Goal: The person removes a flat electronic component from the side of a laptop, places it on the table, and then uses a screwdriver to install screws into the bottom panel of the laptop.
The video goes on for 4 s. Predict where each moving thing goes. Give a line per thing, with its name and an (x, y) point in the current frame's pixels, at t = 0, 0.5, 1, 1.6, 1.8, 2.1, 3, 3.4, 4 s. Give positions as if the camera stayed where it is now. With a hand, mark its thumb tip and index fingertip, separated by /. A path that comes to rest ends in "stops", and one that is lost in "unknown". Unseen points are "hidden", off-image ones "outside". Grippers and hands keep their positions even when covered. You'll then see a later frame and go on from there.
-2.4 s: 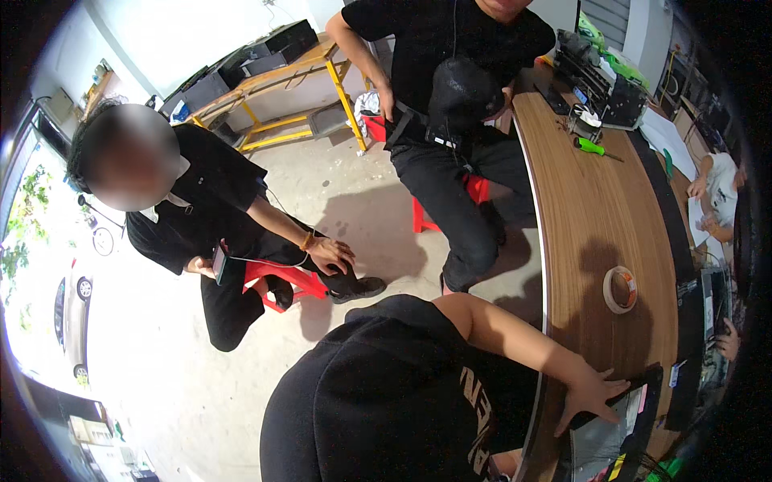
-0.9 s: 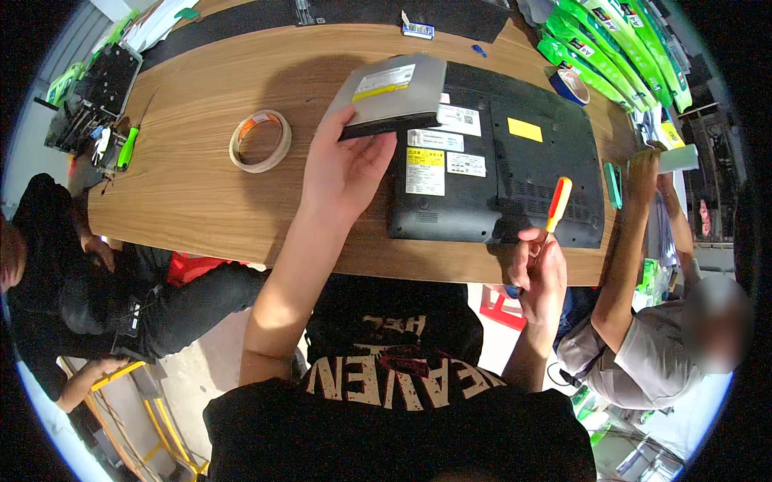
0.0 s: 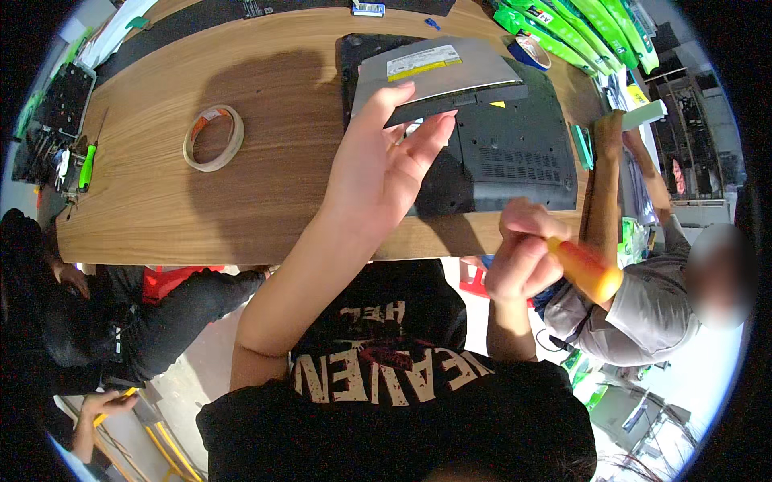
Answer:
silver optical disc drive: (437, 80) (316, 29) (290, 36) (275, 47) (278, 57) stops
yellow and red screwdriver: (577, 265) (535, 208) (554, 201) (547, 190) (578, 188) (576, 191) (365, 143) (341, 164) (344, 190)
left hand: (412, 86)/(418, 90) (275, 42)/(304, 46) (279, 39)/(283, 42) (271, 69)/(281, 72) (316, 111)/(335, 96) (336, 122)/(348, 101) (323, 163)/(342, 131) (344, 190)/(347, 153) (335, 185)/(343, 146)
right hand: (512, 190)/(493, 182) (515, 226)/(496, 229) (539, 228)/(532, 221) (537, 218)/(528, 213) (567, 210)/(558, 210) (566, 211)/(559, 212) (383, 179)/(407, 161) (357, 165)/(355, 151) (362, 165)/(354, 154)

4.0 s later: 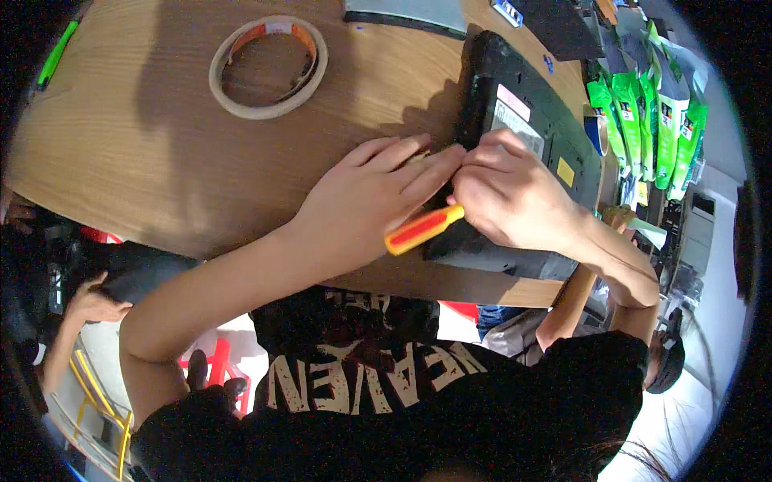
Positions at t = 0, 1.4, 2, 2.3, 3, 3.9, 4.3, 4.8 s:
yellow and red screwdriver: (433, 224) (452, 267) (501, 268) (580, 303) (584, 268) (602, 265) (601, 266) (591, 245)
left hand: (415, 206)/(450, 170) (416, 236)/(456, 191) (420, 246)/(453, 168) (412, 255)/(458, 179) (423, 254)/(448, 170) (425, 256)/(467, 197) (510, 239)/(548, 212) (541, 250)/(557, 238)
right hand: (463, 206)/(468, 195) (492, 240)/(475, 223) (507, 271)/(526, 251) (552, 294)/(566, 287) (566, 270)/(564, 273) (580, 255)/(610, 251) (578, 257)/(608, 254) (573, 271)/(600, 246)

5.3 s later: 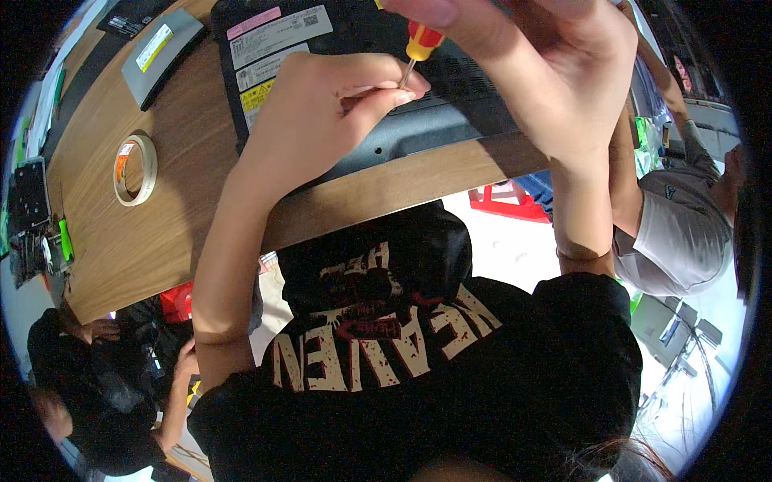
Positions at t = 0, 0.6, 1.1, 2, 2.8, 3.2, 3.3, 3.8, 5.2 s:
yellow and red screwdriver: (421, 42) (421, 36) (402, 49) (437, 38) (414, 52) (434, 41) (425, 45) (421, 36) (407, 30)
left hand: (409, 92)/(415, 86) (403, 95)/(401, 84) (394, 94)/(399, 87) (407, 96)/(408, 84) (403, 100)/(401, 91) (401, 99)/(399, 90) (400, 102)/(397, 94) (399, 99)/(391, 91) (406, 82)/(402, 70)
right hand: (417, 8)/outside (418, 17)/outside (421, 25)/outside (516, 62)/outside (529, 68)/(515, 24) (530, 60)/(524, 27) (539, 59)/(536, 26) (551, 40)/(553, 17) (476, 29)/outside

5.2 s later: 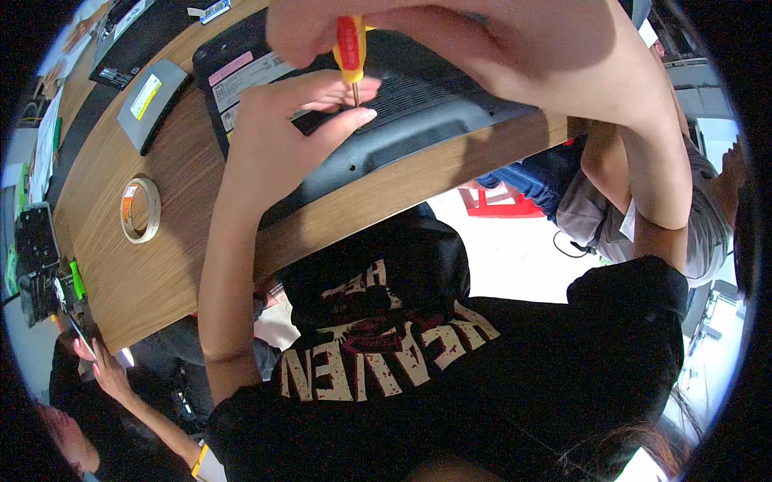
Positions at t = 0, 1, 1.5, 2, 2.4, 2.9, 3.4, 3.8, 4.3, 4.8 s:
yellow and red screwdriver: (351, 60) (351, 58) (395, 44) (547, 26) (594, 33) (624, 103) (634, 77) (619, 56) (616, 64) (604, 43)
beige masking tape roll: (140, 210) (140, 210) (140, 210) (140, 210) (111, 245) (154, 221) (175, 205) stops
left hand: (366, 104)/(363, 94) (373, 111)/(354, 100) (365, 126)/(356, 118) (136, 207)/(130, 204) (177, 216)/(122, 192) (208, 226)/(142, 197) (171, 265)/(130, 255) (167, 274)/(149, 267) (165, 276)/(150, 268) (157, 276)/(147, 266)
right hand: (385, 52)/(328, 11) (377, 31)/(326, 23) (451, 17)/outside unknown

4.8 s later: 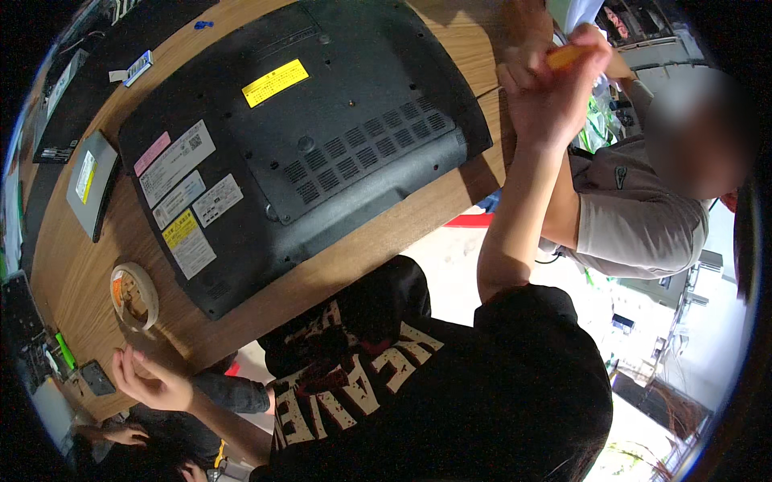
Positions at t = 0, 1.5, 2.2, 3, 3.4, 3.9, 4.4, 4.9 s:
yellow and red screwdriver: (556, 60) (509, 51) (505, 37) (475, 22) (483, 31) (469, 16) (508, 50) (552, 76)
left hand: (134, 353)/(124, 345) (473, 83)/(463, 75) (460, 88)/(460, 76) (436, 88)/(434, 80) (429, 89)/(427, 80) (427, 88)/(417, 74) (415, 106)/(417, 86) (412, 103)/(414, 93)
right hand: (611, 65)/(572, 44) (549, 27)/(533, 5) (525, 38)/outside (505, 37)/(517, 7) (549, 65)/(566, 44) (522, 49)/(545, 15) (505, 65)/(530, 23) (550, 78)/(583, 47)

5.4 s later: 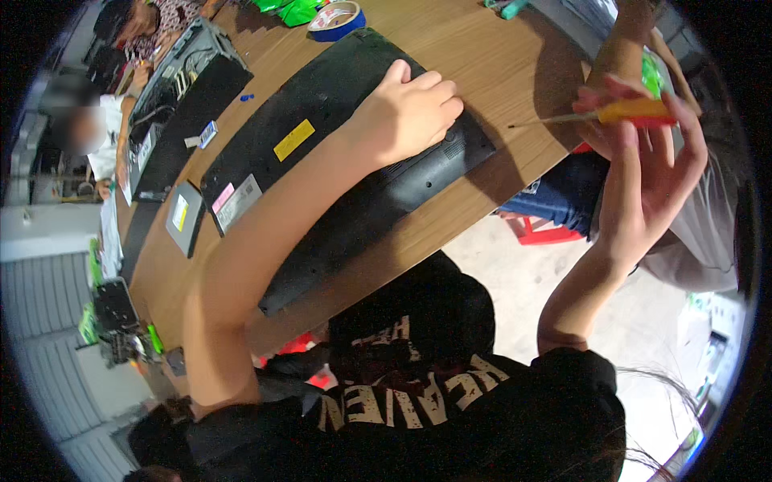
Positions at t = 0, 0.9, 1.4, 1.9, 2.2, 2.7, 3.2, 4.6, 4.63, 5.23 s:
yellow and red screwdriver: (620, 113) (618, 184) (624, 176) (557, 128) (552, 140) (510, 177) (517, 169) (517, 130) (518, 129) (462, 162)
left hand: (443, 122)/(441, 112) (437, 124)/(437, 115) (208, 191)/(200, 186) (217, 309)/(212, 308) (210, 302)/(202, 296) (298, 248)/(306, 235) (291, 255)/(307, 238) (308, 231)/(320, 210) (308, 231)/(319, 210) (343, 215)/(346, 193)
right hand: (625, 120)/(666, 88) (625, 192)/(659, 162) (629, 179)/(658, 152) (561, 130)/(566, 65) (543, 143)/(549, 91) (484, 167)/(483, 170) (494, 164)/(493, 166) (495, 113)/(499, 103) (495, 113)/(499, 103) (436, 173)/(421, 135)

